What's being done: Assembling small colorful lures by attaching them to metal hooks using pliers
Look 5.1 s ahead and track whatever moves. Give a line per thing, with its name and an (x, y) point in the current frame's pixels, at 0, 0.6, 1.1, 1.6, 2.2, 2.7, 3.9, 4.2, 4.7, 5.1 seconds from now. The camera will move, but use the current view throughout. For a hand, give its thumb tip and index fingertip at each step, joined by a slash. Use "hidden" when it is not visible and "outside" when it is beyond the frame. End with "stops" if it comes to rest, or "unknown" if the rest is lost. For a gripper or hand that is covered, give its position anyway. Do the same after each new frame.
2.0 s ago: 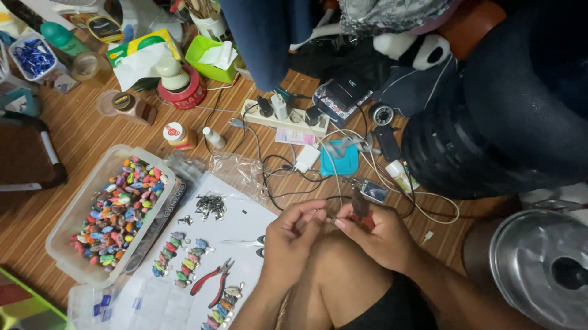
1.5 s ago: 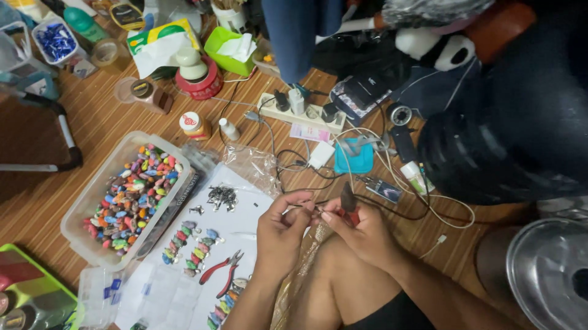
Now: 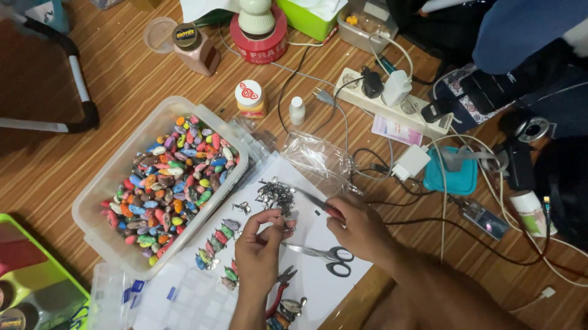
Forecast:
red-handled long-nose pliers: (325, 207) (324, 227) (332, 230) stops
small metal hook with wire and spinner: (286, 228) (289, 245) (289, 246) (288, 250) (347, 265) (436, 281) outside outside (584, 302) (567, 295)
left hand: (280, 225)/(281, 214) (285, 243)/(284, 231) (287, 250)/(285, 236) (280, 250)/(277, 239) (339, 269)/(338, 249) (431, 285)/(433, 266) outside outside (573, 304)/(581, 313) (558, 313)/(564, 286)
right hand: (332, 221)/(328, 211) (316, 240)/(315, 230) (296, 240)/(298, 241) (292, 247)/(294, 249) (441, 297)/(418, 293) outside outside outside outside (584, 316)/(580, 304)

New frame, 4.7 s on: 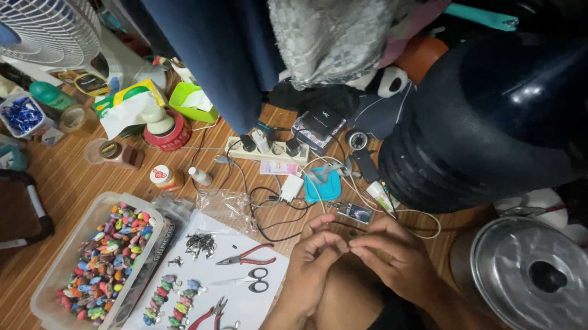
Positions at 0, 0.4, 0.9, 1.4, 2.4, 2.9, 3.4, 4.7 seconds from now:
small metal hook with wire and spinner: (347, 246) (325, 244) (301, 261) (287, 273) (274, 270) (273, 248) (281, 269) (267, 265)
left hand: (341, 249)/(347, 254) (325, 257)/(325, 239) (298, 272)/(303, 269) (282, 278)/(288, 267) (271, 263)/(275, 257) (268, 258)/(270, 256) (272, 267)/(275, 260) (261, 265)/(267, 264)
right hand: (357, 252)/(352, 246) (337, 253)/(329, 246) (314, 265)/(302, 257) (302, 272)/(288, 264) (284, 250)/(272, 243) (277, 239)/(278, 230) (304, 225)/(306, 219) (266, 229)/(263, 223)

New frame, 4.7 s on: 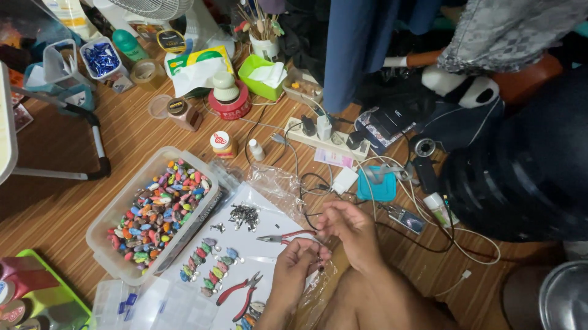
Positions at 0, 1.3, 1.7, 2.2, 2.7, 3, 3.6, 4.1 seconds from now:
small metal hook with wire and spinner: (321, 249) (283, 273) (261, 281) (235, 275) (218, 268) (218, 264) stops
left hand: (312, 248)/(318, 248) (279, 285)/(283, 285) (261, 295)/(262, 288) (232, 288)/(232, 277) (216, 277)/(217, 270) (214, 275)/(217, 268) (215, 274)/(214, 269) (212, 274)/(210, 266)
right hand: (329, 214)/(324, 207) (280, 253)/(275, 253) (262, 261)/(258, 262) (234, 249)/(230, 247) (223, 242)/(219, 239) (227, 234)/(225, 234) stops

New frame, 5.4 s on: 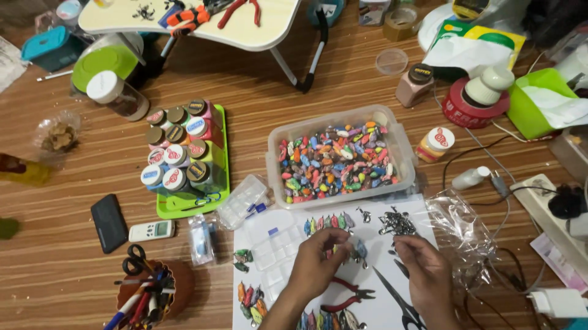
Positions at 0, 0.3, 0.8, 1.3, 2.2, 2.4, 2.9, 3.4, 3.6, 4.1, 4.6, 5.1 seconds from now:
light blue lure body: hidden hidden hidden (329, 174) (357, 288) (354, 292) (367, 277) (364, 267) (365, 267) (366, 265) (366, 263) (340, 292)
small metal hook with wire and spinner: (395, 242) (407, 235) (409, 233) (399, 230) (382, 269) (378, 275) (376, 241) (384, 239) (388, 240) (387, 243) (383, 267) (380, 290)
left hand: (348, 250)/(349, 240) (332, 221)/(335, 210) (317, 172)/(318, 157) (334, 175)/(330, 177) (361, 309)/(352, 271) (363, 315)/(349, 276) (369, 289)/(364, 266) (369, 285)/(361, 253) (369, 286)/(362, 252) (369, 288)/(365, 253) (364, 288)/(362, 248) (353, 297)/(340, 280)
right hand: (400, 251)/(396, 240) (415, 244)/(409, 233) (417, 239)/(411, 229) (405, 238)/(400, 228) (386, 252)/(378, 242) (382, 254)/(375, 244) (381, 252)/(375, 244) (389, 244)/(381, 238) (396, 243)/(387, 237) (394, 256)/(388, 249) (374, 260)/(367, 258) (421, 316)/(428, 305)

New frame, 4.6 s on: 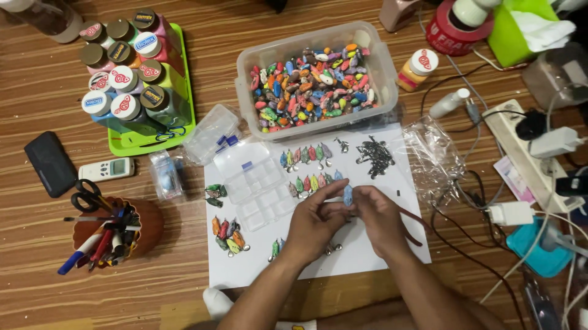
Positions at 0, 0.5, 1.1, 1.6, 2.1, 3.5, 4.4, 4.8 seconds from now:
black-handled scissors: (378, 236) (378, 229) (389, 234) (374, 327) (391, 225) (360, 257) stops
light blue lure body: (348, 195) (324, 222) (303, 294) (316, 317) (299, 286) (316, 260) (324, 269) (322, 271)
small metal hook with wire and spinner: (362, 202) (358, 223) (358, 223) (358, 223) (358, 223) (347, 255) (341, 275) (340, 276)
left hand: (346, 218)/(345, 182) (338, 226)/(324, 211) (298, 305)/(305, 270) (304, 324)/(319, 289) (305, 302)/(306, 273) (303, 260)/(317, 241) (310, 270)/(325, 253) (308, 271)/(322, 255)
right hand: (355, 194)/(348, 193) (392, 244)/(398, 234) (394, 252)/(407, 256) outside (392, 245)/(409, 251) (362, 269)/(352, 258) (342, 287)/(342, 277) (343, 289)/(343, 280)

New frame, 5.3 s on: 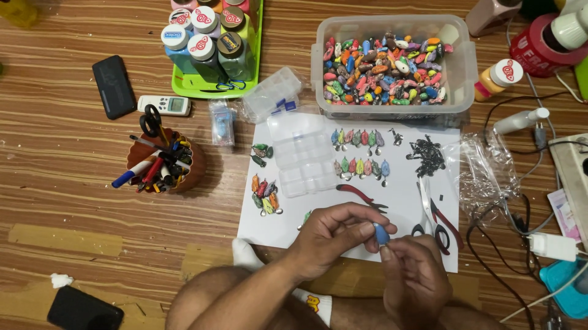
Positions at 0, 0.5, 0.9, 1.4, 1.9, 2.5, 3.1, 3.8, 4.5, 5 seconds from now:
light blue lure body: (381, 234) (381, 237) (381, 241) (377, 242) (374, 241) (366, 224) (350, 202) (367, 219) (371, 223) (368, 226)
small metal hook with wire and spinner: (386, 247) hidden hidden hidden hidden hidden (361, 229) (389, 217) hidden hidden
left hand: (369, 231)/(383, 224) (370, 232)/(381, 226) (370, 238)/(382, 231) (366, 236)/(374, 232) (367, 238)/(370, 234) (374, 236)/(360, 219) (357, 210)/(346, 196) (372, 224)/(371, 216) (372, 230)/(378, 217) (374, 232)/(375, 226)
right hand: (385, 253)/(389, 248) (387, 258)/(387, 249) (387, 256)/(386, 246) (384, 256)/(380, 241) (374, 256)/(371, 248) (364, 248)/(365, 235) (361, 243)/(362, 238) (401, 219)/(407, 215) (386, 229)/(387, 212) (398, 238)/(394, 226)

